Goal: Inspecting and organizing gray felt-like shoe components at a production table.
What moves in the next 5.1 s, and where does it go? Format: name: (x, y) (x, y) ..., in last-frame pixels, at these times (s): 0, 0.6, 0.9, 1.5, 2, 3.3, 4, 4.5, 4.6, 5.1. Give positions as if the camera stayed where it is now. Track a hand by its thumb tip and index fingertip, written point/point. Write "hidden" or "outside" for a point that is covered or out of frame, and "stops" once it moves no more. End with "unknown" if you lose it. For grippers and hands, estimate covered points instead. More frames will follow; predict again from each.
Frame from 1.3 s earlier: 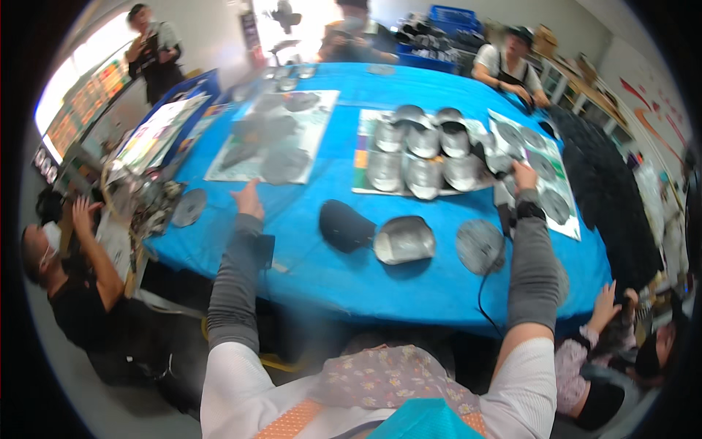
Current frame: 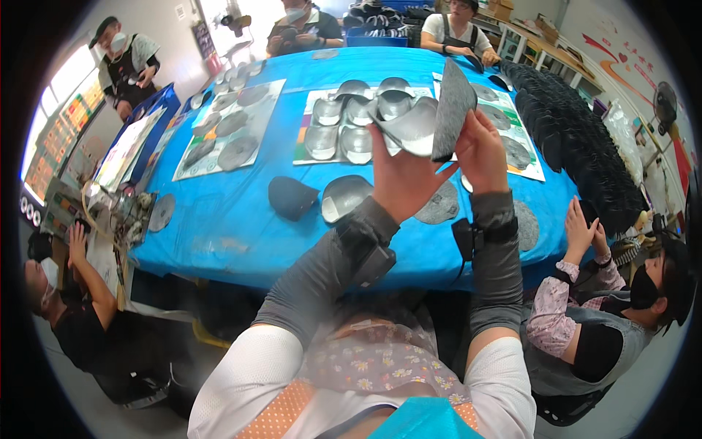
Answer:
gray felt shoe piece: (453, 108) (483, 232) (399, 281) (342, 318) (423, 298) (390, 311) (372, 293) (426, 281) (434, 285) (437, 285)
curved silver-gray toe cap shell: (410, 126) (249, 216) (254, 232) (247, 245) (247, 245) (247, 245) (247, 245) (247, 245) (247, 245) (259, 222)
left hand: (374, 123)/(440, 119) (216, 222)/(240, 201) (235, 222)/(240, 211) (342, 326)/(337, 301) (327, 353)/(338, 310) (324, 329)/(323, 318) (313, 300)/(319, 297) (251, 268)/(239, 243) (224, 244)/(222, 231) (246, 201)/(257, 201)
right hand: (472, 112)/(462, 103) (486, 251)/(489, 239) (415, 293)/(419, 290) (364, 324)/(363, 317) (434, 320)/(439, 307) (411, 320)/(408, 308) (398, 307)/(394, 302) (428, 303)/(432, 302) (436, 305)/(441, 300) (448, 306)/(446, 301)

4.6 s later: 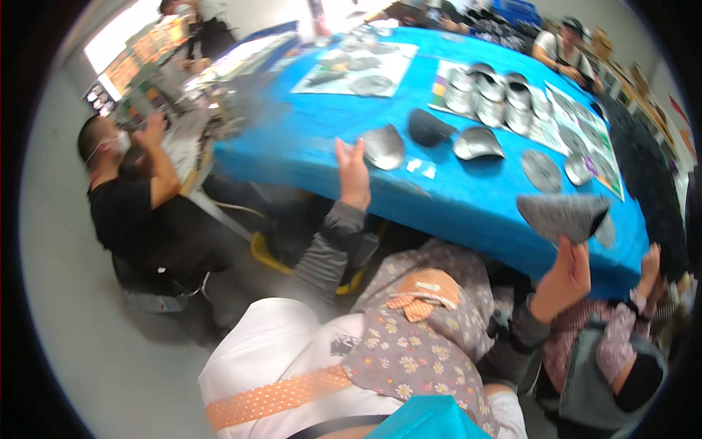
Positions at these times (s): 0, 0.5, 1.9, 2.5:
gray felt shoe piece: (563, 216) (562, 221) (543, 227) (541, 220)
left hand: (358, 140)/(353, 133) (385, 116)/(389, 124) (369, 340)/(442, 384) outside
right hand: (561, 237)/(565, 234) (569, 242)/(564, 242) (548, 246)/(553, 243) (548, 237)/(546, 235)

